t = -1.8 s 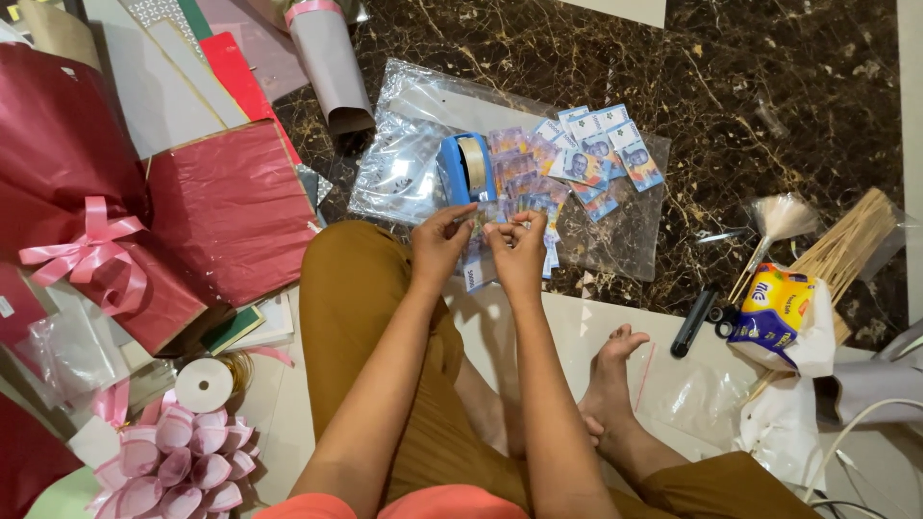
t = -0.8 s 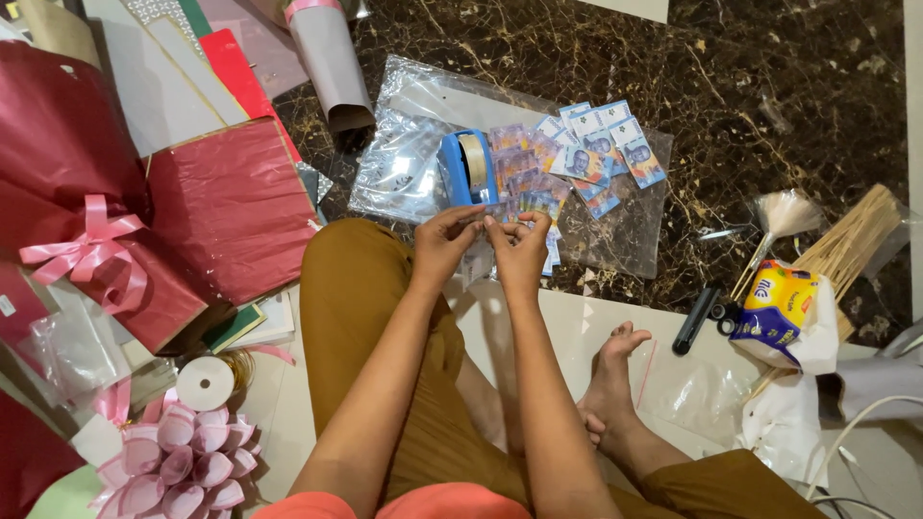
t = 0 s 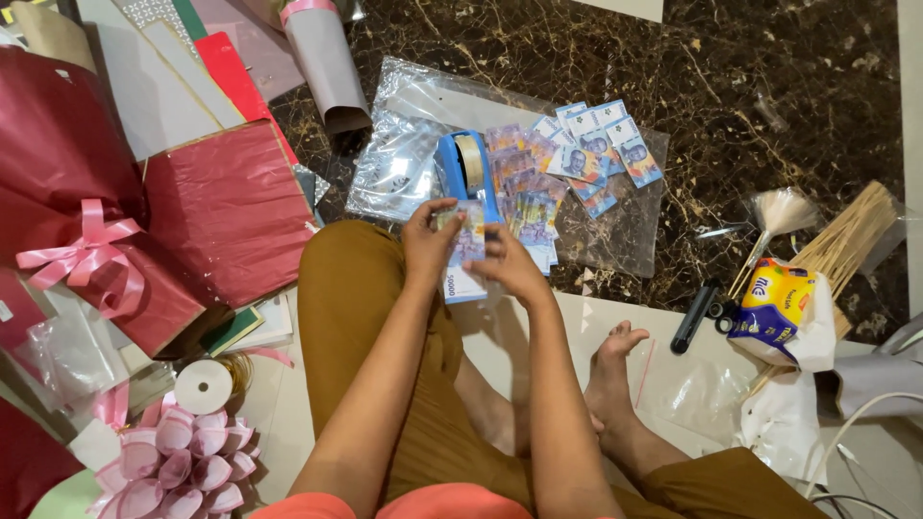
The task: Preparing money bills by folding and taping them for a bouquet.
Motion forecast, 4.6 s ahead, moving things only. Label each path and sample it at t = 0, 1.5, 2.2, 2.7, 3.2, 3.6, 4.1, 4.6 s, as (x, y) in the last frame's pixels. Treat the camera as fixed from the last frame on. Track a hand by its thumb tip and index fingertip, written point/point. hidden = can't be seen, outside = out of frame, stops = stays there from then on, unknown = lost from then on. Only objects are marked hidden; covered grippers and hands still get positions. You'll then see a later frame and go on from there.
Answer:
blue banknote in clear sleeve: (464, 255) (536, 238) stops
blue banknote in clear sleeve: (574, 161) (574, 161) (574, 161) (605, 146) (533, 166) (471, 196) (489, 193) (500, 183)
left hand: (467, 222)/(458, 200) (463, 219)/(471, 201) (464, 218)/(473, 201) (466, 220)/(475, 204) (460, 199)/(491, 213) (471, 223)/(470, 206) (468, 208)/(469, 192) (484, 230)/(463, 185)
right hand: (468, 266)/(481, 231) (597, 187)/(613, 176) (599, 180)/(615, 175) (642, 160)/(643, 158) (559, 212)/(563, 199) (492, 260)/(495, 237) (505, 237)/(512, 231) (509, 229)/(516, 225)

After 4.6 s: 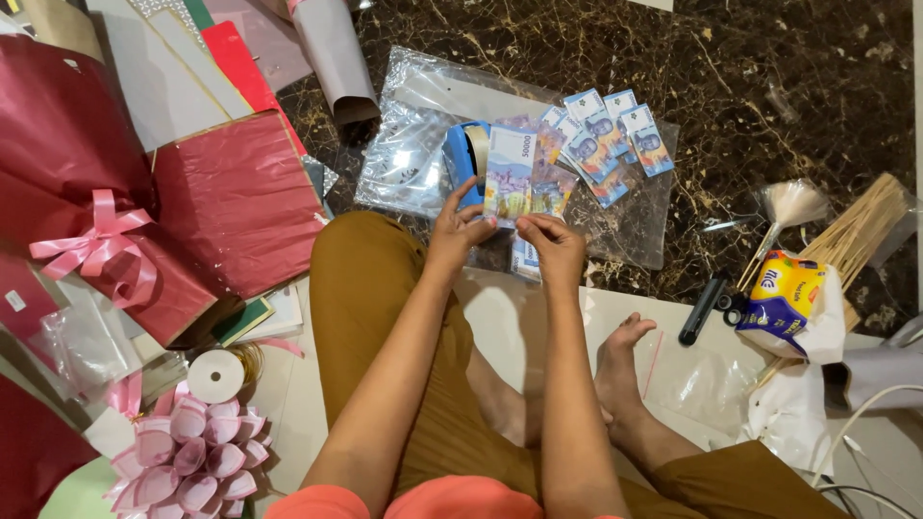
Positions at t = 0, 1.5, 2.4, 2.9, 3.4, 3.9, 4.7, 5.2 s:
blue banknote in clear sleeve: (509, 176) (519, 180) (514, 176) (482, 157) (478, 156) (486, 160) (489, 162) (506, 165)
left hand: (493, 223)/(472, 178) (472, 205)/(463, 179) (483, 213)/(471, 183) (451, 199)/(436, 175) (450, 199)/(437, 178) (455, 200)/(440, 178) (460, 203)/(443, 180) (466, 204)/(446, 172)
right hand: (518, 222)/(525, 218) (502, 229)/(507, 215) (492, 222)/(506, 190) (461, 258)/(485, 216) (479, 260)/(473, 241) (490, 208)/(518, 184) (497, 225)/(530, 220) (513, 236)/(536, 219)

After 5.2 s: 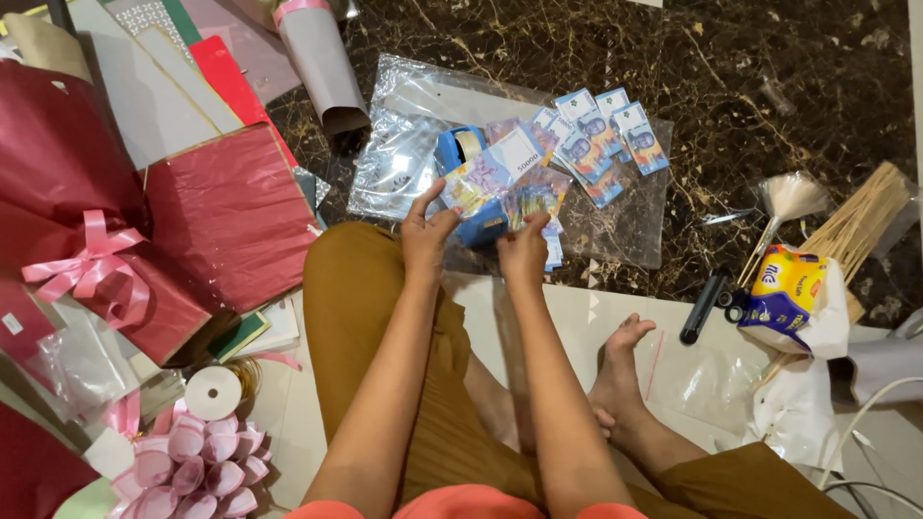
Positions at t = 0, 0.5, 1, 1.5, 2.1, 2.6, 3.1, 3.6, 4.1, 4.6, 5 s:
blue banknote in clear sleeve: (493, 172) (512, 201) (510, 225) (512, 231) (532, 260) (541, 235) (534, 233) (534, 233) (534, 233) hidden hidden
blue banknote in clear sleeve: (581, 150) (581, 150) (581, 150) (581, 150) (581, 150) (581, 150) (581, 150) (634, 140) (496, 197) (487, 188) (494, 184)
left hand: (456, 211)/(435, 180) (476, 226)/(471, 189) (492, 243)/(496, 207) (492, 244)/(501, 209) (500, 258)/(519, 227) (504, 240)/(505, 204) (502, 234)/(504, 203) (504, 231)/(504, 203) (471, 208)/(482, 204) (471, 218)/(474, 204) (487, 223)/(484, 198)
right hand: (505, 240)/(528, 223) (572, 211)/(606, 192) (508, 228)/(513, 187) (509, 234)/(517, 191) (521, 262)/(519, 221) (557, 220)/(566, 212) (583, 182)/(596, 174) (646, 154)/(672, 152) (518, 248)/(516, 235) (498, 241)/(506, 231) (502, 231)/(511, 223)

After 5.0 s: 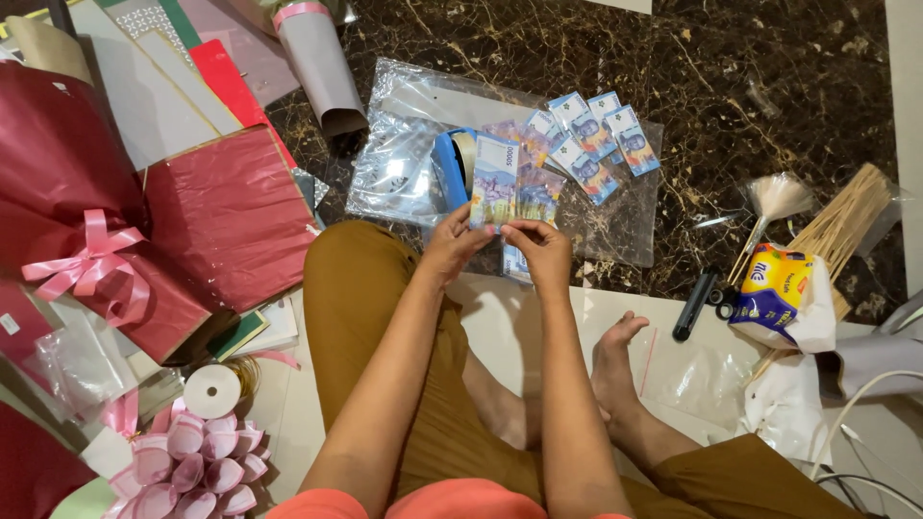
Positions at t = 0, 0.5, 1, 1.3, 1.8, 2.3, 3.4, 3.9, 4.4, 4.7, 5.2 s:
blue banknote in clear sleeve: (495, 183) (501, 185) (504, 189) (524, 185) (519, 183) (478, 171) (490, 172) (501, 183) (523, 217) (513, 229) (520, 237)
left hand: (488, 221)/(484, 198) (472, 214)/(474, 201) (466, 204)/(471, 190) (479, 218)/(467, 200) (480, 219)/(470, 193) (450, 207)/(434, 187) (457, 210)/(443, 190) (467, 213)/(452, 187) (496, 239)/(493, 200) (499, 244)/(503, 208) (500, 246)/(510, 213)
right hand: (502, 229)/(511, 222) (503, 226)/(516, 227) (491, 236)/(496, 218) (500, 226)/(509, 206) (480, 228)/(496, 198) (509, 227)/(535, 196) (493, 231)/(520, 221) (513, 242)/(533, 222) (550, 216)/(577, 179) (520, 225)/(531, 161) (519, 229)/(529, 162)

